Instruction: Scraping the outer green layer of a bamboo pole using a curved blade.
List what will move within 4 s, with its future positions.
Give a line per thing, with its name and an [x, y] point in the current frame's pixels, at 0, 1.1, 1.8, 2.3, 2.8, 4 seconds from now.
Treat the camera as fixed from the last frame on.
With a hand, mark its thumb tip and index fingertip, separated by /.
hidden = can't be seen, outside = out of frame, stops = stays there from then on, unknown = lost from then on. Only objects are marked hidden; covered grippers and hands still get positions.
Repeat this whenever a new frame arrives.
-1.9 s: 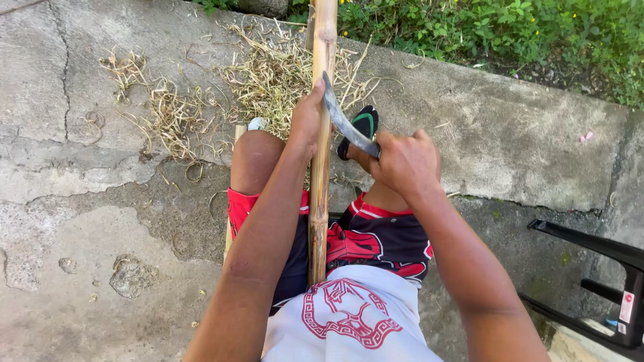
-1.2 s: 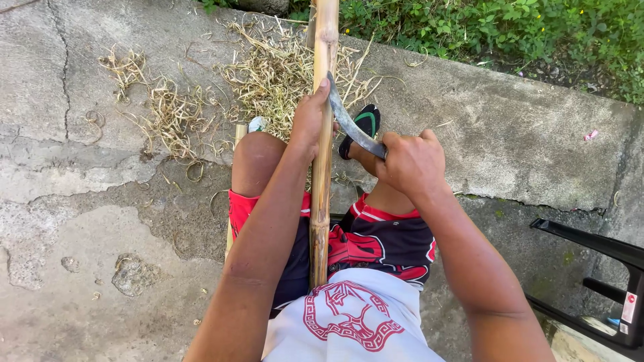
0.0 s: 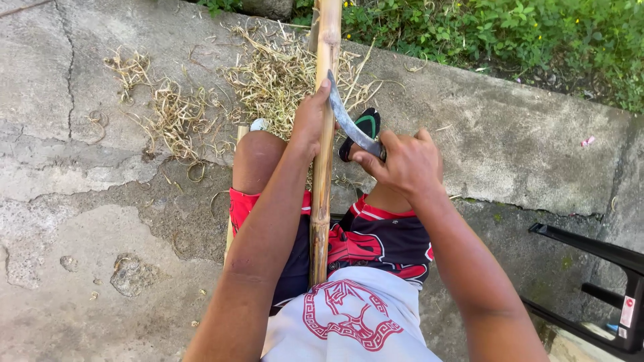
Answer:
curved sickle blade with dark handle: [355, 133] [357, 127] [355, 123] [353, 118] [377, 107] [357, 126]
left hand: [324, 80]/[329, 103] [324, 75]/[335, 104] [325, 72]/[334, 103] [325, 68]/[336, 99] [349, 78]/[329, 79] [327, 76]/[331, 96]
right hand: [355, 156]/[389, 151] [360, 142]/[390, 149] [359, 139]/[389, 145] [356, 135]/[388, 143] [379, 120]/[391, 138] [359, 142]/[393, 151]

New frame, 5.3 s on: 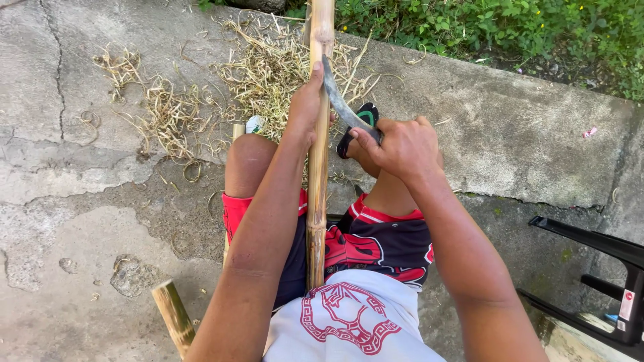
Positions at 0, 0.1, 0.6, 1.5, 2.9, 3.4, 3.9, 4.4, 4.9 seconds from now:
right hand: [352, 134]/[384, 141] [351, 130]/[382, 138] [355, 137]/[383, 145] [349, 135]/[382, 143] [351, 128]/[378, 135] [343, 131]/[370, 140] [342, 129]/[368, 138] [355, 126]/[385, 136] [351, 128]/[384, 135]

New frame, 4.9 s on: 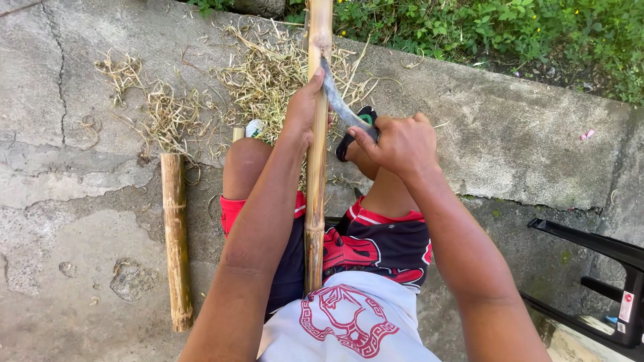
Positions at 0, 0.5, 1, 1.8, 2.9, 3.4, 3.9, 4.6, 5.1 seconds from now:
curved sickle blade with dark handle: [348, 117] [345, 125] [356, 117] [347, 126] [382, 114] [352, 121] [345, 119] [353, 129] [359, 128]
left hand: [319, 70]/[330, 96] [318, 75]/[321, 96] [324, 79]/[321, 96] [327, 78]/[328, 96] [335, 51]/[316, 59] [329, 73]/[329, 86] [320, 64]/[323, 84] [326, 85]/[328, 90] [330, 85]/[326, 92]
right hand: [350, 133]/[383, 139] [345, 139]/[368, 151] [362, 132]/[385, 136] [350, 145]/[375, 154] [382, 133]/[384, 143] [357, 139]/[384, 145] [346, 133]/[375, 138] [361, 149]/[383, 147] [369, 147]/[391, 148]

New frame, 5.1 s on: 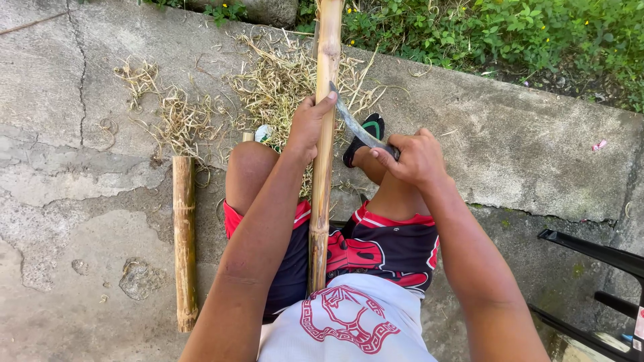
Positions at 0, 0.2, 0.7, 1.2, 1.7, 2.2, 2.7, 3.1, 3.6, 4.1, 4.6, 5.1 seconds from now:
left hand: [335, 93]/[331, 99] [336, 93]/[331, 100] [334, 85]/[331, 101] [332, 90]/[333, 102] [334, 92]/[335, 101] [333, 89]/[333, 101] [333, 90]/[332, 102] [332, 87]/[332, 102] [332, 86]/[331, 100] [332, 83]/[330, 103] stops

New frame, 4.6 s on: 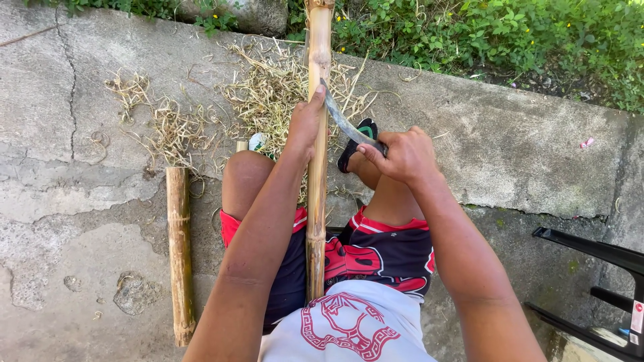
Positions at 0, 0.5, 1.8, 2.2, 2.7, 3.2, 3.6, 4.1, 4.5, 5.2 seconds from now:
curved sickle blade with dark handle: [351, 132] [349, 133] [344, 135] [344, 134] [345, 131] [387, 116] [399, 126] [388, 139] [349, 131] [344, 127]
left hand: [321, 86]/[321, 109] [318, 88]/[322, 108] [317, 87]/[321, 107] [317, 85]/[320, 108] [316, 85]/[320, 108] [336, 83]/[316, 86] [314, 64]/[312, 73] [322, 58]/[310, 74] [318, 88]/[326, 98] [317, 87]/[322, 100]
right hand: [359, 150]/[384, 152] [359, 151]/[384, 152] [351, 154]/[376, 159] [350, 153]/[374, 157] [353, 149]/[376, 153] [387, 125]/[386, 144] [389, 146]/[396, 151] [376, 154]/[383, 156] [365, 151]/[377, 150] [365, 147]/[376, 144]

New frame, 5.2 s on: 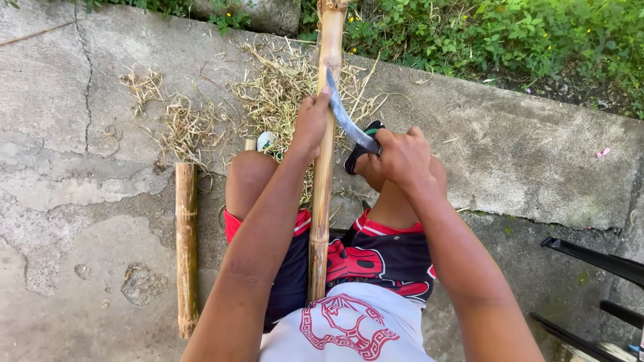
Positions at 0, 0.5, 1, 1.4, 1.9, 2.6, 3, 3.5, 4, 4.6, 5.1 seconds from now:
curved sickle blade with dark handle: [351, 130] [353, 131] [370, 114] [395, 109] [394, 90] [393, 90] [393, 91] [390, 93] [406, 97] [393, 106] [390, 122]
left hand: [326, 89]/[331, 103] [328, 89]/[328, 103] [330, 67]/[326, 85] [298, 58]/[302, 54] [344, 77]/[342, 69] [344, 79]/[338, 71] [342, 80]/[336, 74] [340, 82]/[335, 78] [326, 65]/[300, 73] [313, 121]/[312, 115] [334, 188]/[318, 163]
right hand: [372, 150]/[383, 147] [376, 150]/[387, 149] [378, 141]/[389, 141] [407, 132]/[411, 135] [409, 103]/[408, 123] [406, 103]/[405, 126] [407, 103]/[405, 127] [403, 105]/[401, 128] [420, 115]/[415, 135] [403, 131]/[397, 139] [384, 161]/[388, 154]

